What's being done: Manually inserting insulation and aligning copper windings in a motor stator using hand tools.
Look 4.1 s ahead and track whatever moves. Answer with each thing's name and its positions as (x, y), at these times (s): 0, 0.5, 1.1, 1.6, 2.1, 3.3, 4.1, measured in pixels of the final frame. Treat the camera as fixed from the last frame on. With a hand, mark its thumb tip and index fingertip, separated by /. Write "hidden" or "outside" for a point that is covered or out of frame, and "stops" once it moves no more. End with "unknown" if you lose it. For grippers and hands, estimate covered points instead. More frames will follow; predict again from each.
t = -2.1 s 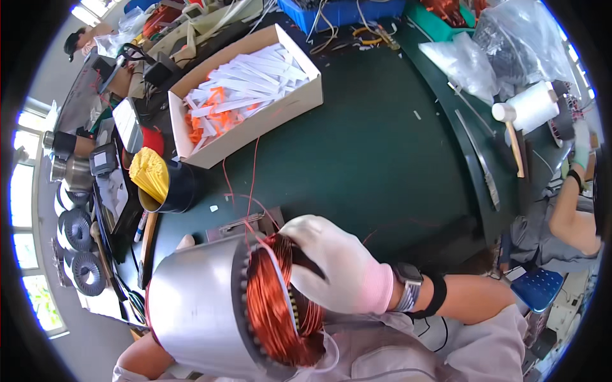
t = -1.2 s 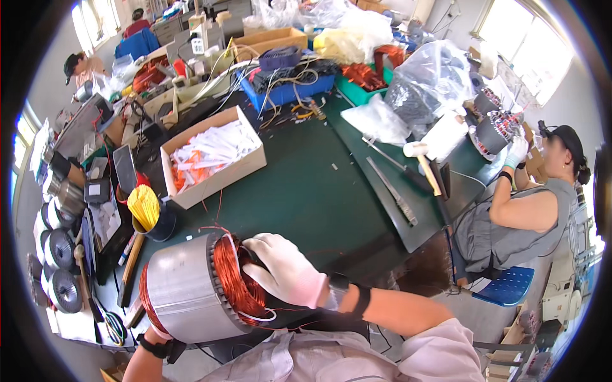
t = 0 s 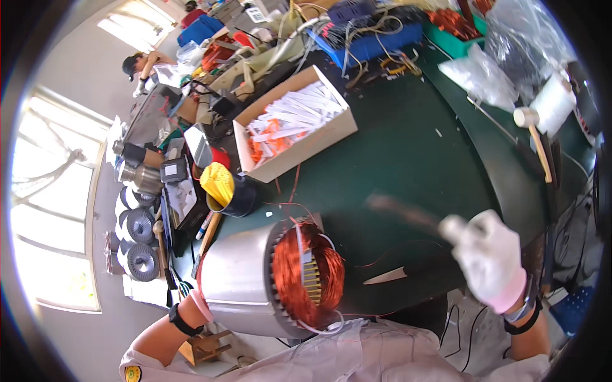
long flat metal blade tool: (421, 218) (359, 262) (318, 269) (299, 259) (400, 242) (294, 153) (423, 79)
right hand: (461, 248)/(444, 228) (396, 275)/(373, 260) (330, 282)/(330, 273) (324, 274)/(322, 262) (446, 255)/(419, 244) (309, 189)/(310, 183) (408, 157)/(394, 137)

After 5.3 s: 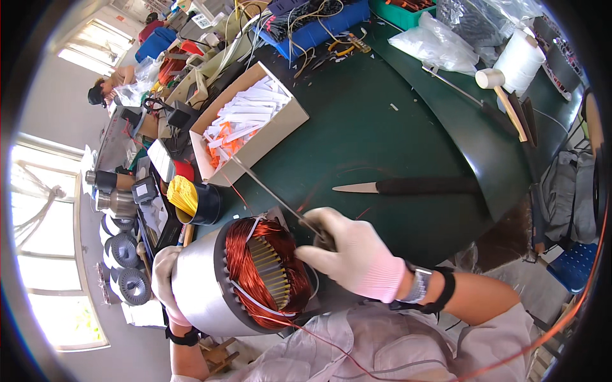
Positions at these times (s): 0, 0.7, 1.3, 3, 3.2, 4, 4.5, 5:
steel motor stator with copper windings: (239, 279) (236, 267) (251, 298) hidden hidden hidden (276, 265) (260, 259)
long flat metal blade tool: (277, 198) (271, 201) (363, 190) (311, 277) (291, 280) (378, 196) (344, 112) (417, 162)
left hand: (200, 272)/(177, 257) (198, 268)/(190, 254) (250, 274)/(227, 267) unknown
right hand: (303, 249)/(309, 227) (279, 241)/(284, 222) (365, 248)/(359, 233) (320, 274)/(305, 266) (308, 283)/(293, 280) (429, 205)/(402, 195) (383, 125)/(366, 97) (486, 133)/(486, 113)

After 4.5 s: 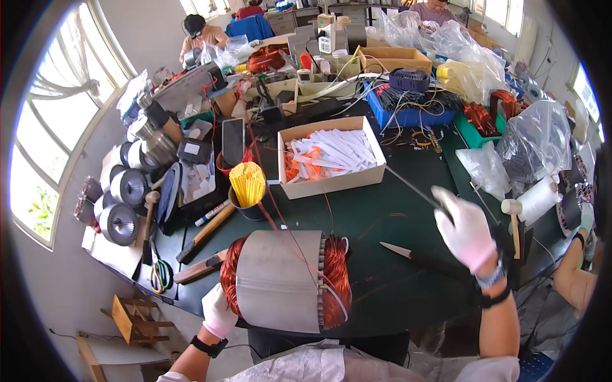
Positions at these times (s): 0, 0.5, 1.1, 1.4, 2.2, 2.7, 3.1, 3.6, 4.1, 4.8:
steel motor stator with copper windings: (284, 281) (273, 269) (262, 274) (282, 277) (284, 284) (284, 277) (290, 276) (285, 278) (288, 280) (279, 286)
long flat metal blade tool: (419, 191) (444, 245) stops
metal rod slot presser with flat head: (485, 203) (485, 204) (390, 285) (360, 289) (354, 285) (324, 274) (338, 280) (352, 280) (368, 298) (360, 307)
left hand: (241, 295)/(238, 284) (232, 288)/(233, 277) (180, 252)/(178, 232) (201, 251)/(195, 213) (219, 288)/(197, 219) (226, 262)/(196, 201) (231, 261)/(207, 203) (222, 261)/(199, 206) (232, 279)/(199, 213) (221, 290)/(185, 220)
right hand: (439, 212)/(437, 189) (495, 244)/(501, 230) (435, 305)/(437, 287) (415, 316)/(395, 296) (402, 301)/(384, 292) (365, 292)/(340, 280) (387, 290)/(361, 279) (400, 290)/(383, 278) (422, 311)/(403, 302) (412, 322)/(398, 311)

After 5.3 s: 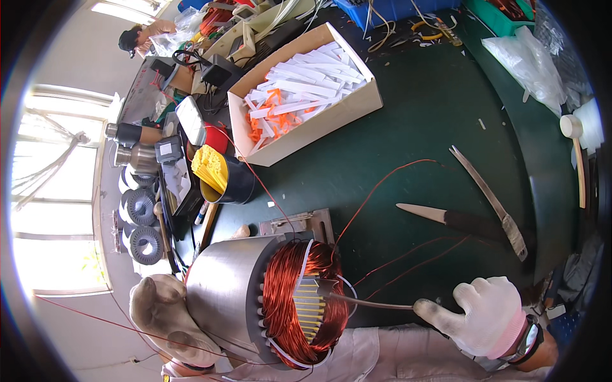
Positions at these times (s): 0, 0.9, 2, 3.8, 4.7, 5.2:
steel motor stator with copper windings: (263, 301) (266, 293) (267, 272) (348, 269) (267, 290) (267, 290)
metal rod slot presser with flat head: (371, 304) (350, 283) (343, 262) stops
left hand: (175, 346)/(141, 267) (165, 334)/(136, 265) (234, 256)/(235, 238) (283, 291)/(274, 267) (220, 173)/(215, 171) (177, 202)/(173, 195)
right hand: (446, 321)/(422, 309) (430, 283)/(398, 273) (347, 275)/(356, 280) (498, 265)/(499, 222) (449, 331)/(451, 320) (448, 347)/(445, 334)

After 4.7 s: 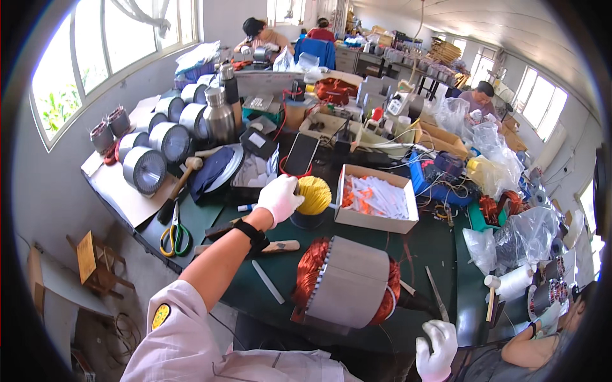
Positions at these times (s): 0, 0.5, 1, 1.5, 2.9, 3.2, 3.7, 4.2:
steel motor stator with copper windings: (346, 283) (346, 283) (346, 283) (346, 283) (378, 290) (369, 290) (353, 282) (342, 281)
metal rod slot presser with flat head: (361, 294) (361, 294) (361, 294) (361, 294) (361, 294) (361, 294) (373, 297) (385, 299)
yellow insulation wedge strip: hidden (299, 188) (295, 240) (292, 306) (313, 274) (311, 275) (314, 275) hidden
left hand: (299, 198)/(293, 192) (304, 192)/(302, 185) (343, 355)/(354, 343) (276, 311)/(278, 303) (308, 272)/(301, 274) (306, 274)/(298, 276) (307, 271)/(299, 273) (293, 269)/(298, 259)
right hand: (421, 337)/(426, 325) (424, 341)/(423, 333) (409, 339)/(403, 337) (419, 334)/(417, 326) (421, 324)/(432, 299) (417, 323)/(428, 300) (403, 308)/(405, 304) (391, 304)/(403, 303)

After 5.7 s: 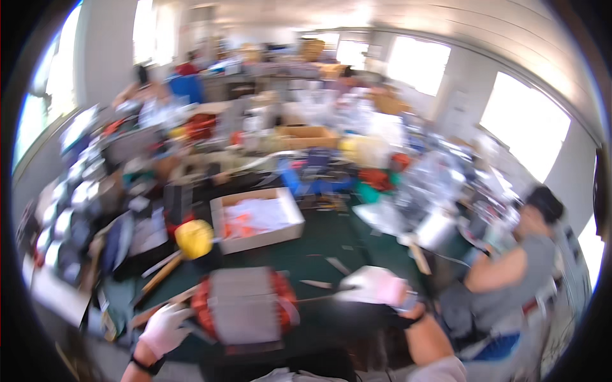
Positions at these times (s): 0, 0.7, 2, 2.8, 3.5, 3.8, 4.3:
steel motor stator with copper windings: (245, 306) (245, 306) (245, 306) (266, 301) (257, 311) (270, 310) (273, 301)
metal rod slot presser with flat head: (318, 298) hidden hidden hidden (341, 260) (348, 261) hidden
thin flat grey strip: (199, 332) (195, 309) (172, 309) stops
left hand: (192, 328)/(195, 315) (196, 318)/(194, 312) (236, 339)/(230, 322) (227, 297)/(224, 282) (223, 299)/(227, 281) (233, 302)/(238, 282) (240, 294)/(245, 283)
right hand: (347, 303)/(347, 295) (352, 263)/(346, 254) (374, 283)/(355, 271) (362, 299)/(358, 286) (379, 283)/(381, 271) (390, 283)/(392, 271) (389, 297)/(390, 290)

